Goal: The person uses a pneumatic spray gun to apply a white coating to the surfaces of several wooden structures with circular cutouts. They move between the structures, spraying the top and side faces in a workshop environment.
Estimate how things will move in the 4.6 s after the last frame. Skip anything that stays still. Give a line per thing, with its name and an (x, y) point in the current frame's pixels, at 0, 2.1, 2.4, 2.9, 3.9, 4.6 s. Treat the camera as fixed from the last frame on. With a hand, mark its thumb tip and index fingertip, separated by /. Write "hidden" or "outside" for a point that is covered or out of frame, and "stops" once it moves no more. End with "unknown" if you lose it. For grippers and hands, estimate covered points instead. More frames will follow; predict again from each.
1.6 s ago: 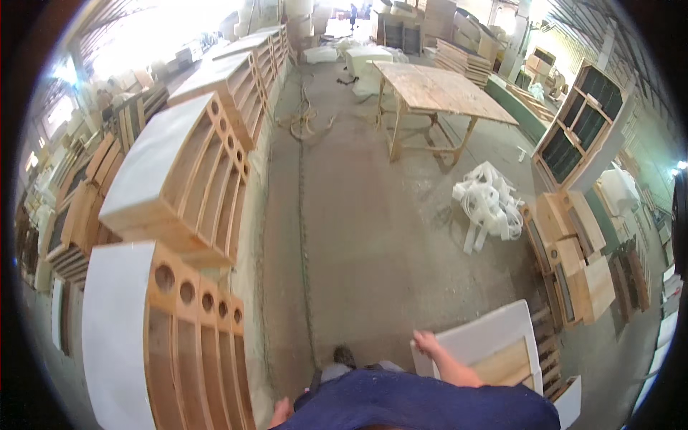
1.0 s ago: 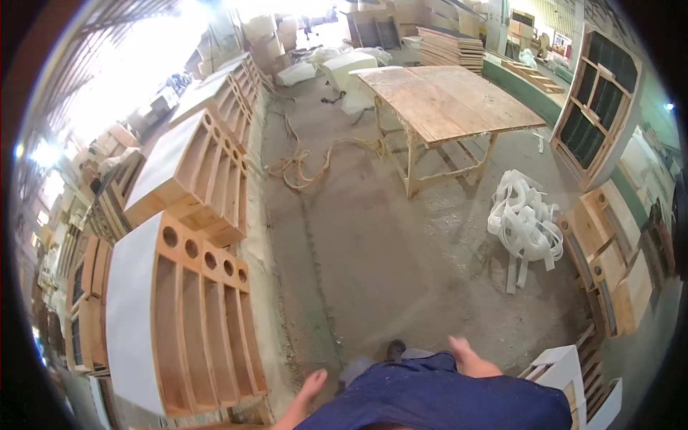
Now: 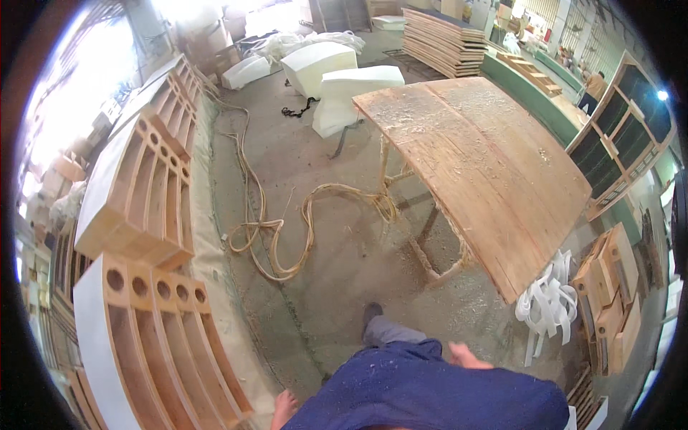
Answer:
metal pneumatic spray gun: hidden hidden hidden hidden (181, 102) (200, 66)
paired yellow and translucent hoses: (261, 228) (261, 228) (261, 228) (261, 228) (261, 228) (211, 65)
left hand: (292, 389)/(293, 390) (202, 80)/(205, 82) (187, 48)/(186, 49) (177, 55)/(174, 57) (182, 62)/(176, 61) (183, 60)/(178, 60)
right hand: (447, 342)/(448, 351) (284, 79)/(287, 81) (263, 64)/(264, 66) (226, 61)/(228, 63) (184, 101)/(185, 103) (204, 64)/(204, 64)

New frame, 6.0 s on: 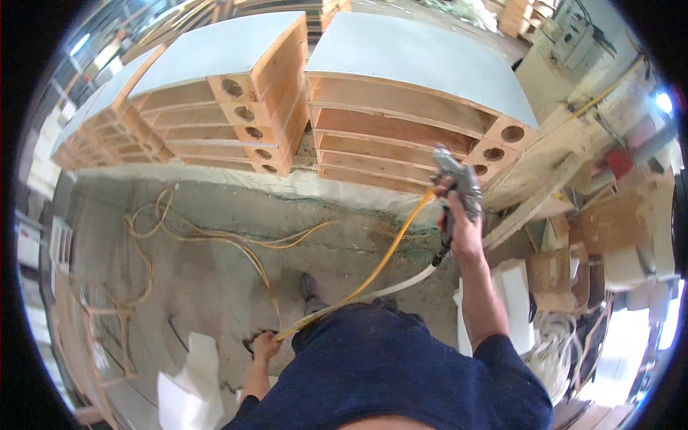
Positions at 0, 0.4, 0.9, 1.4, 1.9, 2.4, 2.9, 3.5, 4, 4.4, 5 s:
metal pneumatic spray gun: (459, 188) (349, 134) (424, 142) (539, 177) (510, 162) (365, 38) outside (560, 75) (564, 147) (421, 107) (417, 143)
paired yellow and translucent hoses: (346, 301) (306, 268) (336, 258) (408, 246) (403, 236) (337, 189) (309, 155) (450, 192) (442, 237) (317, 220) (285, 234)
left hand: (280, 338)/(272, 335) (251, 301)/(245, 301) (258, 279)/(255, 276) (309, 255)/(305, 249) (300, 261)/(294, 257) (265, 237)/(263, 231) (251, 214)/(253, 209) (338, 221)/(335, 216) (325, 233)/(318, 224) (237, 239)/(232, 236) (222, 241)/(220, 235)
right hand: (453, 190)/(447, 186) (335, 144)/(347, 146) (408, 148)/(413, 155) (530, 175)/(525, 183) (506, 166)/(500, 165) (355, 42)/(371, 56) outside (557, 52)/(554, 65) (555, 140)/(548, 151) (415, 114)/(412, 122) (398, 146)/(397, 158)

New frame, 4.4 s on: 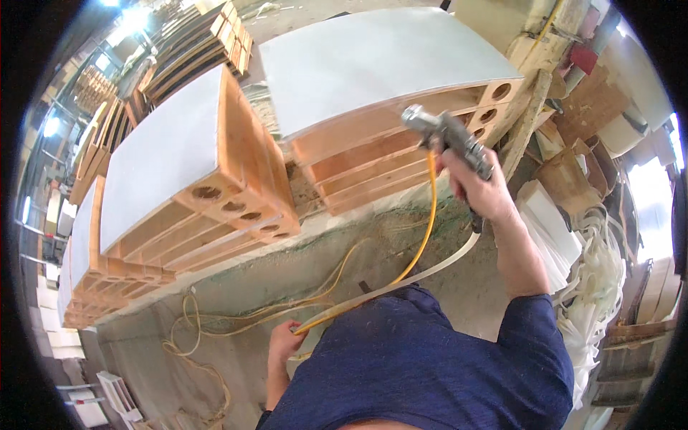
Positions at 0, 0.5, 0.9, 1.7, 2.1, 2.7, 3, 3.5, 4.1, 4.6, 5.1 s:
metal pneumatic spray gun: (449, 138) (472, 186) (567, 167) (447, 125) (156, 224) (100, 253) (95, 274) (69, 220) (106, 161) (168, 184) (129, 227)
paired yellow and translucent hoses: (389, 287) (370, 317) (442, 293) (386, 302) (232, 356) (174, 349) (159, 349) (134, 339) (156, 336) (197, 347) (173, 339)
left hand: (307, 331)/(298, 329) (294, 341)/(288, 336) (331, 324)/(321, 318) (333, 372)/(327, 367) (225, 394)/(217, 386) (205, 392)/(200, 387) (183, 377)/(179, 367) (168, 368)/(167, 358) (177, 359)/(176, 348) (193, 359)/(189, 346) (178, 355)/(173, 344)
right hand: (451, 151)/(445, 156) (457, 200)/(454, 206) (558, 164)/(549, 174) (429, 141)/(428, 148) (157, 239)/(171, 237) (103, 265)/(113, 263) (95, 284)/(104, 276) (68, 224)/(77, 224) (98, 155)/(108, 161) (159, 184)/(179, 193) (127, 234)/(141, 236)

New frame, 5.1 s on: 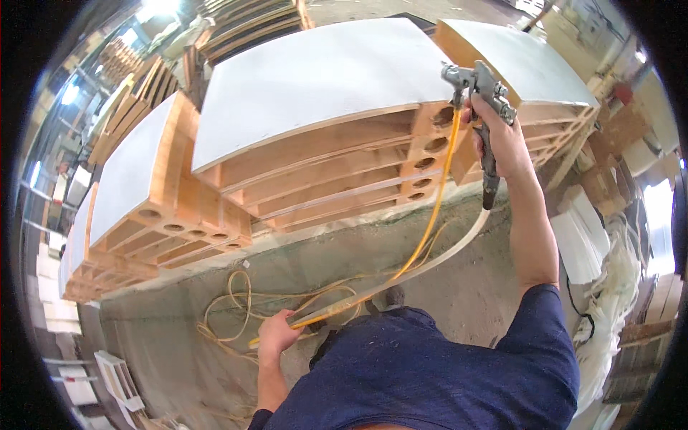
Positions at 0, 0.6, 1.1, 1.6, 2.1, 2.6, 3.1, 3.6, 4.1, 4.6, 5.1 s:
metal pneumatic spray gun: (483, 91) (171, 160) (279, 243) (501, 232) (317, 233) (233, 243) (444, 180) (453, 171) (167, 192) (86, 230) (69, 217)
paired yellow and translucent hoses: (389, 283) (251, 321) (261, 346) (337, 345) (288, 342) (254, 339) (319, 323) (357, 317) (249, 320) (153, 326) (122, 315)
left hand: (303, 329)/(290, 314) (237, 343)/(233, 330) (233, 342)/(233, 329) (263, 337)/(261, 321) (248, 346)/(245, 333) (235, 350)/(232, 339) (259, 332)/(256, 318) (277, 354)/(272, 344) (265, 379)/(258, 372) (196, 377)/(195, 374) (153, 355)/(152, 350)
right hand: (475, 96)/(469, 111) (164, 179)/(194, 180) (270, 250)/(284, 257) (487, 230)/(478, 236) (302, 248)/(314, 248) (226, 257)/(237, 248) (411, 179)/(412, 194) (445, 165)/(437, 175) (164, 208)/(173, 204) (86, 238)/(94, 234) (71, 224)/(77, 221)

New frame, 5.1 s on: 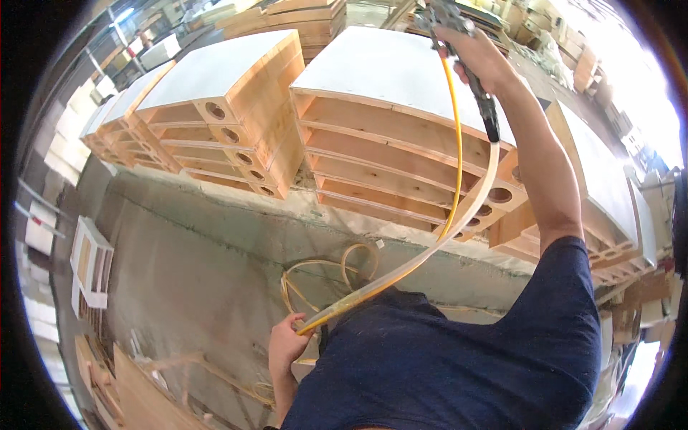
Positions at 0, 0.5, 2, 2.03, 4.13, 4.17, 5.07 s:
metal pneumatic spray gun: (453, 30) (329, 75) (597, 180) (596, 191) (533, 254) (529, 252) (438, 168)
paired yellow and translucent hoses: (409, 267) (309, 279) (440, 307) (436, 312) (386, 311) (382, 308) (285, 270)
left hand: (312, 331)/(301, 319) (248, 304)/(247, 291) (317, 294)/(318, 278) (316, 294)/(318, 277) (287, 292)/(286, 279) (286, 290)/(284, 277) (220, 264)/(222, 258)
right hand: (438, 36)/(443, 50) (313, 86)/(339, 105) (593, 169)/(585, 182) (592, 181)/(584, 194) (531, 258)/(525, 255) (531, 254)/(525, 252) (415, 169)/(411, 181)

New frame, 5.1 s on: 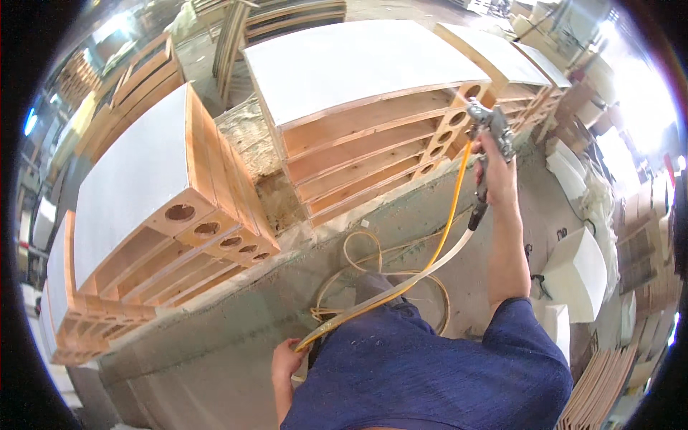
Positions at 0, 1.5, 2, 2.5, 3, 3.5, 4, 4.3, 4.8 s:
metal pneumatic spray gun: (490, 129) (79, 264) (58, 252) (55, 300) (43, 285) (65, 210) (112, 195) (155, 271) (99, 334)
paired yellow and translucent hoses: (411, 282) (194, 386) (137, 363) (120, 376) (112, 376) (125, 364) (147, 362) (173, 380) (146, 374)
left hand: (308, 348)/(300, 343) outside/(233, 427) (176, 408)/(172, 403) (147, 396)/(143, 387) (139, 393)/(136, 381) (144, 383)/(140, 370) (151, 376)/(148, 362) (154, 373)/(152, 361) (146, 375)/(144, 367)
right hand: (477, 137)/(471, 146) (80, 276)/(92, 272) (60, 261)/(70, 259) (57, 308)/(66, 307) (45, 292)/(55, 290) (59, 209)/(71, 211) (100, 187)/(116, 190) (149, 268)/(161, 273) (99, 341)/(105, 339)

